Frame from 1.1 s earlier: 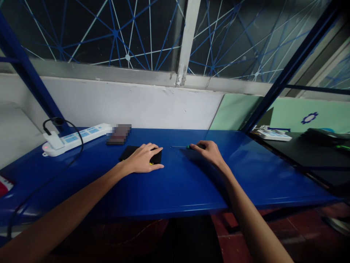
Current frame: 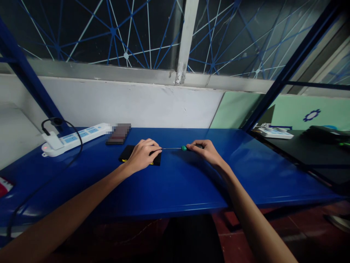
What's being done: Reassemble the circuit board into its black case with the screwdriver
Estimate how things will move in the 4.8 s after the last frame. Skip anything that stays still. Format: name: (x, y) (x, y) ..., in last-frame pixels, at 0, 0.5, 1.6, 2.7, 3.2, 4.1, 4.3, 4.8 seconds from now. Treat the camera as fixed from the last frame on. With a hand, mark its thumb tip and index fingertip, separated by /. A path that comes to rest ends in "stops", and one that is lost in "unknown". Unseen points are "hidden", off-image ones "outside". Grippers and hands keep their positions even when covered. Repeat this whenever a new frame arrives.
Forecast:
black rectangular case: (140, 155) (140, 155) (140, 155) (145, 147) (145, 148) (138, 154) stops
left hand: (161, 150)/(163, 151) (161, 150)/(163, 151) (163, 159)/(163, 142) (162, 152)/(163, 135) (162, 153)/(163, 136) (161, 160)/(162, 144) stops
right hand: (188, 145)/(190, 151) (187, 146)/(189, 152) (190, 145)/(192, 150) (191, 144)/(193, 149) (189, 145)/(192, 150) (185, 155)/(187, 154) stops

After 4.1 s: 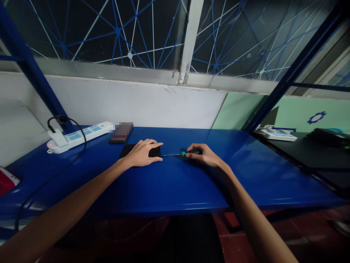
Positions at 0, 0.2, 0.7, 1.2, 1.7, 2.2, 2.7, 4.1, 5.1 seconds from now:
green and black screwdriver: (183, 153) (183, 154) (183, 154) (183, 154) (183, 154) (185, 150) (186, 148) (190, 144) (187, 146)
left hand: (163, 159)/(164, 144) (163, 159)/(164, 144) (163, 159)/(164, 144) (163, 160)/(164, 144) (163, 160)/(164, 145) (164, 155)/(165, 148) (164, 149)/(166, 148) (163, 162)/(163, 137) (162, 152)/(164, 136)
right hand: (186, 155)/(188, 154) (187, 157)/(189, 153) (187, 157)/(190, 155) (187, 156)/(190, 156) (187, 152)/(190, 158) (189, 148)/(192, 153) (190, 146)/(192, 149) (194, 143)/(196, 144) (191, 145)/(193, 146)

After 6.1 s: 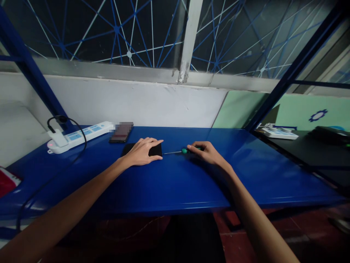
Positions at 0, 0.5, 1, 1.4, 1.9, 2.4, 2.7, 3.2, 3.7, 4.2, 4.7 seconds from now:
right hand: (188, 146)/(192, 154) (188, 157)/(192, 151) (187, 154)/(191, 155) (186, 153)/(189, 151) (186, 151)/(191, 157) (187, 155)/(192, 153) (186, 150)/(190, 155) (187, 153)/(192, 154) (187, 154)/(191, 150) (187, 149)/(190, 154) (187, 153)/(192, 152)

